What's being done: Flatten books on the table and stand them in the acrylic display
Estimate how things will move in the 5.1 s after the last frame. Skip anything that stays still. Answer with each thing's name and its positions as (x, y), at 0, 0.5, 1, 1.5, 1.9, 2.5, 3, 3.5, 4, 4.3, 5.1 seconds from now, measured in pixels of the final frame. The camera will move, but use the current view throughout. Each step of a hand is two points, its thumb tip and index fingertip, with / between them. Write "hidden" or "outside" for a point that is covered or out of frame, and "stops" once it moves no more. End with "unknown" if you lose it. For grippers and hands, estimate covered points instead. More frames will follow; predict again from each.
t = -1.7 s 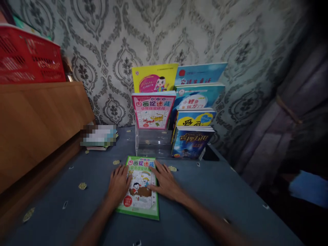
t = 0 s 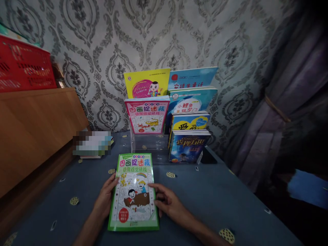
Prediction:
green children's picture book: (134, 189) (135, 188) (142, 173) (147, 169) (147, 169) (147, 170) (146, 164) (146, 145) (146, 128) (144, 112) (143, 102)
left hand: (121, 178)/(121, 172) (119, 176)/(119, 171) (126, 166)/(127, 161) (132, 170)/(133, 163) (133, 173)/(134, 166) (133, 173)/(134, 166) (135, 167)/(135, 160) (136, 150)/(136, 144) (136, 134)/(136, 128) (134, 120)/(134, 115) (132, 113)/(132, 110)
right hand: (151, 202)/(146, 186) (152, 200)/(147, 186) (161, 186)/(156, 175) (168, 182)/(162, 174) (168, 183)/(162, 174) (167, 183)/(161, 175) (165, 175)/(160, 166) (163, 154)/(159, 144) (164, 136)/(159, 126) (163, 122)/(158, 112) (163, 115)/(157, 105)

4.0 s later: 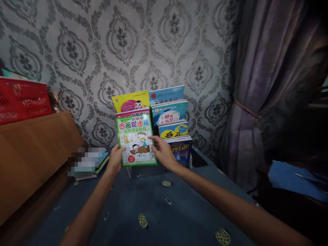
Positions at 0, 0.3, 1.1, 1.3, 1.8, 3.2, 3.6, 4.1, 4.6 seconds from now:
green children's picture book: (136, 141) (133, 126) (131, 118) (131, 120) (135, 124) (135, 128) stops
left hand: (127, 148)/(127, 142) (125, 135)/(125, 130) (123, 129)/(122, 126) stops
right hand: (152, 146)/(147, 138) (150, 134)/(144, 125) (149, 128)/(143, 119) (149, 129)/(143, 121) (150, 133)/(145, 125) (145, 131)/(143, 122) (143, 126)/(136, 115) (143, 119)/(138, 109) (142, 118)/(137, 111)

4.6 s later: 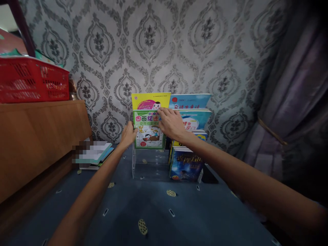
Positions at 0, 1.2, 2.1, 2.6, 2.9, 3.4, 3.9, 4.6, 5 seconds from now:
left hand: (136, 129)/(135, 127) (136, 129)/(135, 126) (135, 122)/(135, 123) (135, 121)/(136, 123) (134, 123)/(135, 125) (135, 127)/(135, 128) (127, 144)/(127, 140) (101, 164)/(98, 156) (93, 165)/(98, 161)
right hand: (160, 120)/(155, 112) (157, 134)/(163, 124) (158, 140)/(162, 129) (159, 149)/(163, 137) (157, 169)/(158, 154) (155, 192)/(154, 178) (154, 195)/(154, 180) (152, 195)/(151, 182) (152, 195)/(149, 184)

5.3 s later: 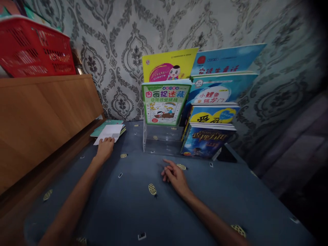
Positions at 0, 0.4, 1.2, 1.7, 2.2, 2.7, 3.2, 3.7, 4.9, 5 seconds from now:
thin white booklet: (109, 134) (116, 151) (141, 173) (158, 182) (160, 182) (160, 180) (162, 181) stops
left hand: (110, 144)/(114, 141) (129, 157)/(128, 158) (131, 160)/(129, 157) (143, 168)/(144, 167) (154, 176)/(156, 170) (155, 177)/(155, 169) (158, 176)/(161, 169) (138, 168)/(143, 165) (135, 167)/(140, 163) (135, 167)/(141, 163)
right hand: (163, 167)/(160, 159) (163, 168)/(159, 162) (165, 170)/(159, 164) (157, 182)/(153, 175) (157, 182)/(152, 172) (164, 175)/(158, 169) (171, 171)/(166, 168) (171, 171)/(167, 169) (144, 190)/(133, 188) (142, 198)/(132, 193)

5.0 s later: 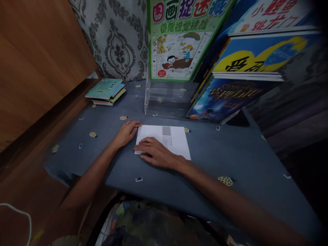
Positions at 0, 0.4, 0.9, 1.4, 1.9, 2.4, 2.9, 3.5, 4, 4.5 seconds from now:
thin white booklet: (162, 141) (162, 137) (162, 136) (157, 133) stops
left hand: (136, 128)/(142, 124) (135, 128)/(142, 123) (129, 145)/(139, 140) (131, 159)/(143, 148) (134, 160)/(144, 148) (138, 160)/(148, 149) (171, 149)/(181, 146) (178, 129)/(187, 127) (176, 133)/(187, 133) (175, 132)/(185, 129)
right hand: (142, 154)/(132, 150) (139, 149)/(133, 147) (140, 148)/(139, 148) (143, 155)/(140, 150) (166, 159)/(163, 151) (184, 159)/(180, 152) (187, 158)/(181, 154) (188, 156)/(181, 153) (188, 145)/(180, 141) (188, 141)/(180, 137)

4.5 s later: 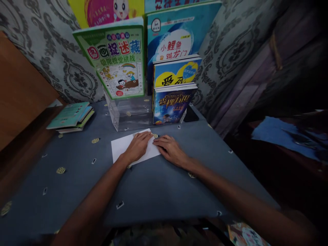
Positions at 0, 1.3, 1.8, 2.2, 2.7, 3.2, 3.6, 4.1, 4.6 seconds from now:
thin white booklet: (135, 147) (135, 147) (135, 147) (135, 147) (135, 147) (129, 142) (131, 143) (131, 160) (130, 161)
left hand: (146, 142)/(154, 136) (138, 141)/(146, 133) (142, 147)/(148, 142) (138, 161)/(144, 152) (127, 158)/(142, 147) (124, 155)/(135, 148) (117, 142)/(125, 144) (118, 152)/(119, 147) (115, 149)/(119, 142)
right hand: (157, 147)/(150, 145) (148, 138)/(143, 137) (148, 136)/(142, 134) (147, 138)/(143, 134) (147, 138)/(143, 134) (146, 138)/(142, 136) (156, 124)/(144, 135) (142, 143)/(140, 132) (128, 150)/(122, 144)

